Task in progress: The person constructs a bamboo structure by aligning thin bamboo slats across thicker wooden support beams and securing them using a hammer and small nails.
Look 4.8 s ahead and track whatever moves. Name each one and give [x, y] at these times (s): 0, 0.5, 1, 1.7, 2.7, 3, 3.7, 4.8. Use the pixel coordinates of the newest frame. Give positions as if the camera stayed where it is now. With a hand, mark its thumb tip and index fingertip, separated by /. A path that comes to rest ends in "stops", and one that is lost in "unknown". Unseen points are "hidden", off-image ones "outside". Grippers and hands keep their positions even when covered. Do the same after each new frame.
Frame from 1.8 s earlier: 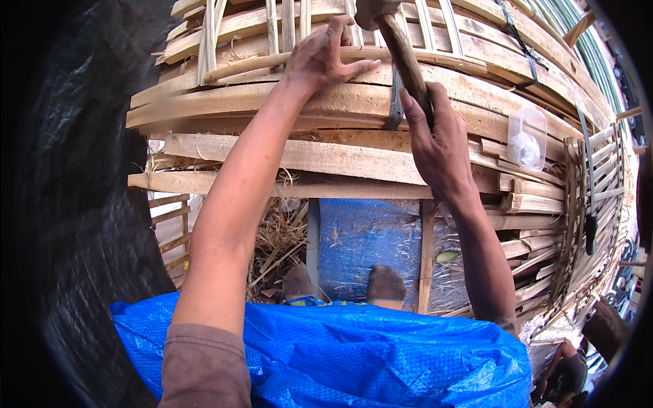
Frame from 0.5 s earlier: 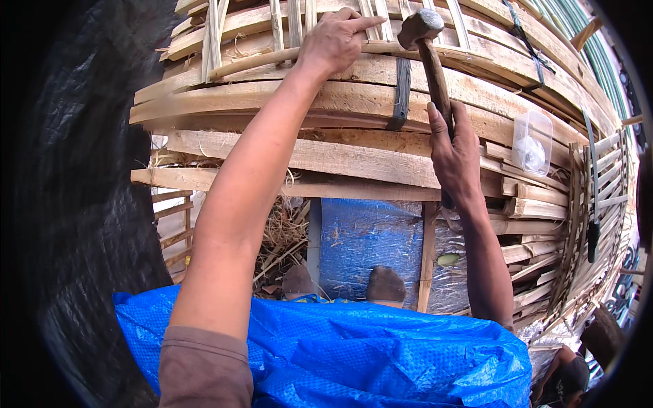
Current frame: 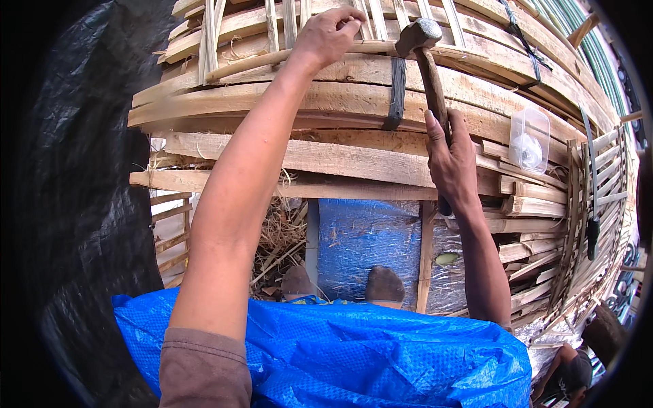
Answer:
wooden-handled hammer: [432, 82] [434, 83] [424, 79] [428, 81] [401, 68] [406, 59] [393, 75] [421, 71]
bamboo slat panel with crossbar: [367, 45] [367, 45] [367, 45] [367, 45] [367, 45] [367, 45] [358, 60] [365, 51]
left hand: [358, 24]/[365, 19] [360, 26]/[353, 13] [358, 24]/[352, 9] [367, 25]/[362, 13] [353, 28]/[350, 22] [338, 29]/[348, 12] [347, 28]/[350, 15] [345, 20]/[349, 8]
right hand: [429, 116]/[435, 121] [432, 120]/[436, 127] [421, 117]/[428, 118] [427, 118]/[431, 121] [404, 109]/[414, 108] [408, 98]/[419, 98] [400, 107]/[412, 111] [420, 114]/[429, 113]

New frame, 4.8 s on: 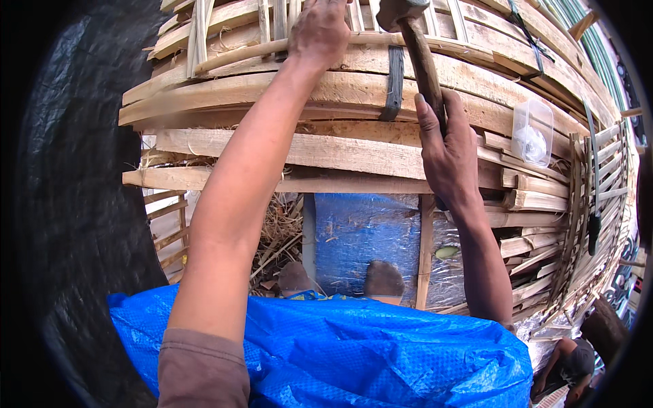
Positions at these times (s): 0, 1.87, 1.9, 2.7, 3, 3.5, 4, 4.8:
wooden-handled hammer: [421, 59] [433, 68] [436, 69] [400, 68] [416, 71] [413, 69] [406, 69] [414, 72]
left hand: [340, 6]/outside [344, 4]/[343, 1] [343, 7]/[343, 3] [340, 10]/outside [337, 9]/[337, 1] [351, 6]/[344, 1] [341, 8]/[340, 7] [340, 10]/[335, 9]
right hand: [421, 103]/[430, 102] [425, 108]/[432, 102] [427, 109]/[433, 103] [400, 98]/[410, 98] [405, 102]/[415, 100] [416, 92]/[426, 92] [403, 95]/[413, 94] [397, 98]/[405, 93]

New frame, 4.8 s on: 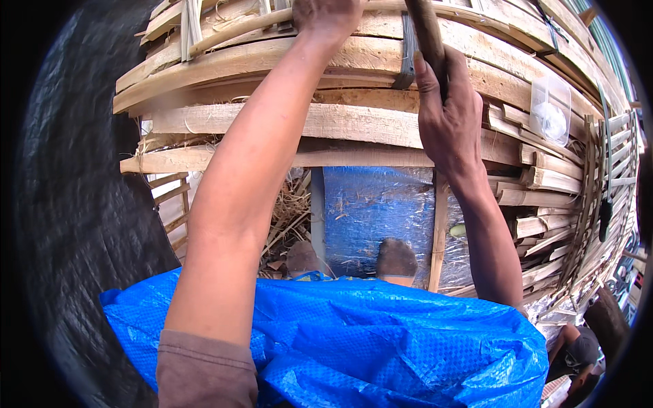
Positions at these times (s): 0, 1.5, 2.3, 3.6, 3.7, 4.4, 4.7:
wooden-handled hammer: [428, 36] [408, 32] [447, 33] [451, 31] [423, 36] [508, 65] [500, 138]
bamboo slat panel with crossbar: [372, 5] [365, 0] [375, 2] [269, 19] [365, 3] outside outside
right hand: [410, 62]/[418, 59] [408, 54]/[416, 52] [437, 61]/[444, 53] [431, 42]/[434, 43] [435, 55]/[439, 54] [494, 107]/[493, 99] [486, 169]/[486, 157]

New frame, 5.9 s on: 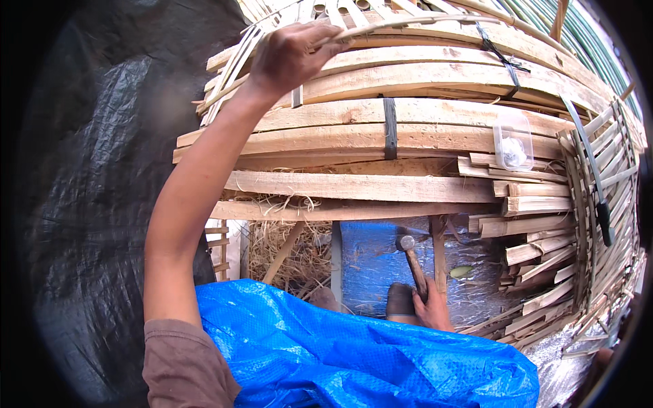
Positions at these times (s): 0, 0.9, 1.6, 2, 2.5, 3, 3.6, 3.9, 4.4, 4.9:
wooden-handled hammer: [415, 269] [416, 270] [417, 268] [417, 269] [417, 269] [416, 271] [417, 269] [417, 269] [415, 270] [396, 284]
bamboo slat panel with crossbar: [352, 27] [361, 96] [356, 97] [360, 97] [363, 96] [361, 89] [362, 93] [359, 91] [364, 89] [367, 89]
left hand: [348, 49]/[341, 35] [344, 130]/[340, 99] [342, 124]/[337, 98] [356, 118]/[348, 100] [358, 114]/[350, 103] [351, 106]/[346, 98] [356, 111]/[349, 101] [355, 108]/[347, 100] [349, 107]/[345, 96] [362, 126]/[346, 94]
right hand: [414, 294]/[422, 277] [414, 293]/[421, 285] [414, 291]/[422, 284] [415, 292]/[422, 285] [414, 291]/[423, 289] [413, 292]/[422, 288] [414, 291]/[423, 286] [413, 291]/[422, 286] [413, 292]/[421, 282] [433, 274]/[443, 257]

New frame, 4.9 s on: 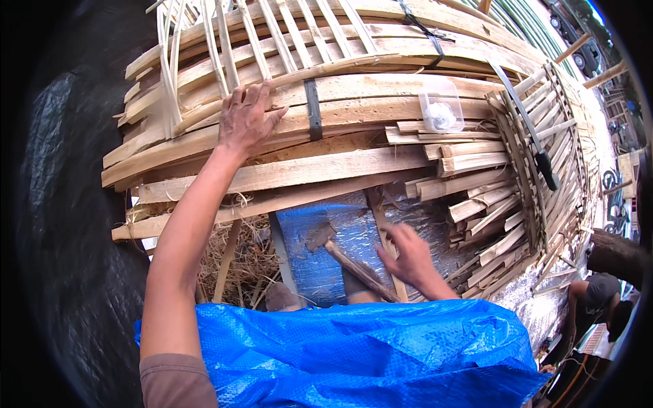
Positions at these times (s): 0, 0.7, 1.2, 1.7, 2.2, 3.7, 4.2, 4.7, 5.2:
bamboo slat panel with crossbar: [288, 73] [286, 74] [289, 74] [285, 75] [288, 74] [279, 80] [267, 88] stops
left hand: [285, 111]/[267, 81] [285, 117]/[267, 84] [284, 117]/[269, 85] [283, 115]/[269, 86] [283, 113]/[270, 83] [274, 84]/[265, 79] [228, 82]/[229, 83] [239, 88]/[234, 87] [197, 86]/[192, 92]
right hand: [382, 245]/[388, 226] [450, 103]/[441, 92] [450, 121]/[445, 116] [451, 119]/[450, 113] [463, 113]/[466, 111] [292, 97]/[286, 82] [301, 98]/[289, 80] stops

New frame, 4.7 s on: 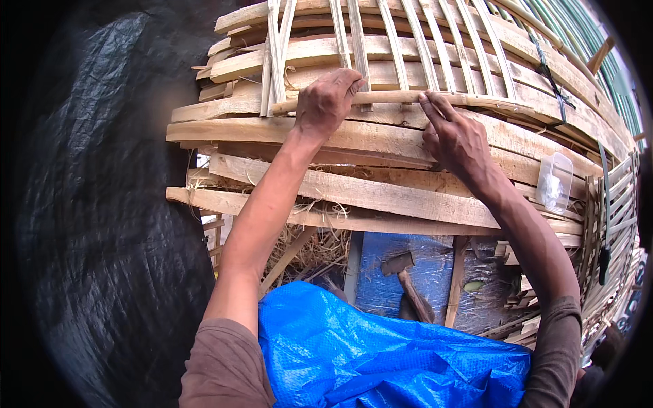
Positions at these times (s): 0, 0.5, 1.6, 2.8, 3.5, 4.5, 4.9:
bamboo slat panel with crossbar: [393, 94] [390, 91] [386, 91] [388, 92] [385, 93] [403, 89] [407, 88]
thin bamboo slat: [276, 53] [276, 53] [311, 35] [312, 37] [313, 34] [312, 39] [312, 39]
thin bamboo slat: [286, 29] [286, 29] [301, 25] [292, 20] [293, 33] stops
thin bamboo slat: [266, 76] hidden [277, 25] [274, 20] [274, 34] stops
left hand: [363, 83]/[356, 79] [310, 63]/[302, 68] [308, 68]/[301, 68] [308, 68]/[298, 67] [323, 84]/[313, 84] [405, 95]/[402, 90] [404, 88]/[397, 83]
right hand: [436, 123]/[424, 96] [434, 122]/[422, 93] [425, 98]/[421, 93] [427, 123]/[423, 88] [427, 122]/[422, 89] [427, 127]/[423, 91] [427, 128]/[422, 89]

